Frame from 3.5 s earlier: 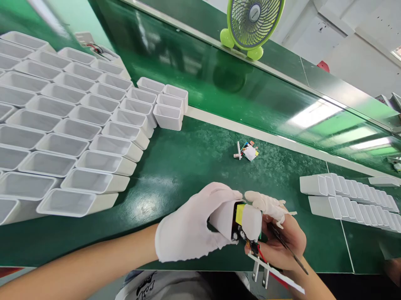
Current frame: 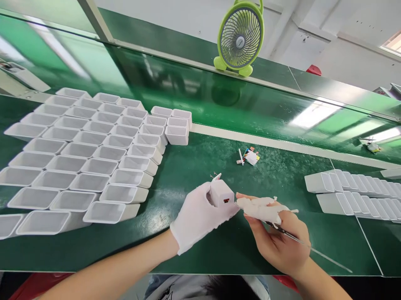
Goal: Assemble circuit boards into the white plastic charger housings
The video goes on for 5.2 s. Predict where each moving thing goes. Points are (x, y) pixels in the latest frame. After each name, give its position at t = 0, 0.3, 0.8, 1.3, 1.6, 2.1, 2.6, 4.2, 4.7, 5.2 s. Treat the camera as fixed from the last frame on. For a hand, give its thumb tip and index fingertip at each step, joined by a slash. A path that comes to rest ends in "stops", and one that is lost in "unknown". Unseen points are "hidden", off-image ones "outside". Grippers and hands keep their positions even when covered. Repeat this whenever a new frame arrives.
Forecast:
white plastic charger housing: (222, 194) (221, 194) (220, 193) (249, 237) (245, 215) (243, 203) (261, 126) (114, 83) stops
white plastic charger housing: (177, 135) (177, 135) (177, 135) (177, 135) (177, 135) (177, 135) (177, 135) (246, 210) (247, 218) (245, 215)
circuit board with plug cap: (216, 179) (215, 178) (215, 179) (235, 248) (239, 215) (235, 206) (262, 117) (111, 72) stops
circuit board with plug cap: (251, 157) (251, 157) (251, 157) (251, 157) (251, 157) (251, 157) (251, 157) hidden hidden (265, 219)
black metal tweezers: (289, 236) (287, 245) (284, 235) (267, 219) (273, 223) (270, 218) (269, 124) hidden hidden (307, 233)
left hand: (236, 204)/(224, 201) (236, 201)/(223, 199) (235, 203)/(222, 199) (241, 240)/(248, 212) (226, 209)/(236, 187) (224, 210)/(236, 191) (206, 156)/(195, 140) (241, 216)/(248, 189) (249, 226)/(256, 197) (248, 225)/(254, 196)
right hand: (247, 213)/(246, 218) (245, 210)/(242, 218) (244, 209)/(240, 214) (245, 252)/(246, 226) (248, 216)/(268, 225) (253, 201)/(263, 209) (262, 130)/(266, 130) unknown

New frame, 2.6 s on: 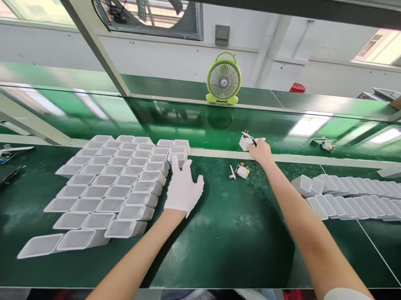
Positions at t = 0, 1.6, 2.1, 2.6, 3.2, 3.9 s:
white plastic charger housing: (246, 143) (132, 134) stops
white plastic charger housing: (178, 157) (233, 216) (231, 222) stops
circuit board with plug cap: (246, 136) (131, 128) stops
circuit board with plug cap: (242, 171) hidden hidden (252, 224) stops
black metal tweezers: (253, 141) hidden hidden (286, 232) (287, 234) (284, 235)
left hand: (200, 174)/(191, 162) (231, 224)/(233, 198) (237, 232)/(238, 203) stops

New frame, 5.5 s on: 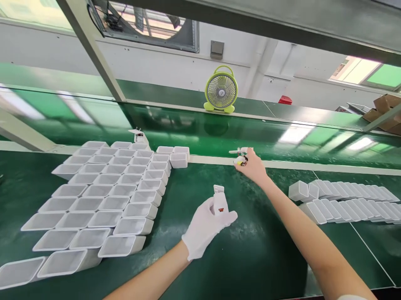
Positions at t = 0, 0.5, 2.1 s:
white plastic charger housing: hidden (217, 205) (231, 231)
circuit board with plug cap: hidden (213, 191) (231, 213)
circuit board with plug cap: (240, 161) (237, 171) (237, 171)
black metal tweezers: (243, 154) (262, 206) (246, 220)
right hand: (236, 162)/(241, 154) (279, 179)/(255, 197) (242, 225)/(230, 207)

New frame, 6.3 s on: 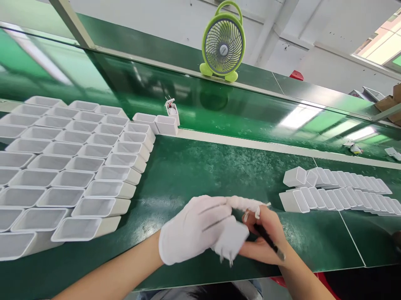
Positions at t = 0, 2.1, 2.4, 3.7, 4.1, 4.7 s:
white plastic charger housing: (221, 233) (212, 185) (255, 125) (224, 114) stops
circuit board with plug cap: (233, 236) (217, 164) (254, 117) (223, 100) stops
black metal tweezers: (268, 238) hidden hidden (330, 176) (339, 169) (348, 174)
left hand: (231, 228)/(225, 233) (212, 191)/(189, 162) (211, 191)/(198, 171) (216, 200)/(208, 184) (218, 205)/(213, 188) (218, 204)/(214, 188)
right hand: (229, 241)/(236, 219) (210, 176)/(218, 166) (232, 129)/(237, 127) (315, 182)/(341, 173) (323, 171)/(328, 169) (332, 174)/(340, 174)

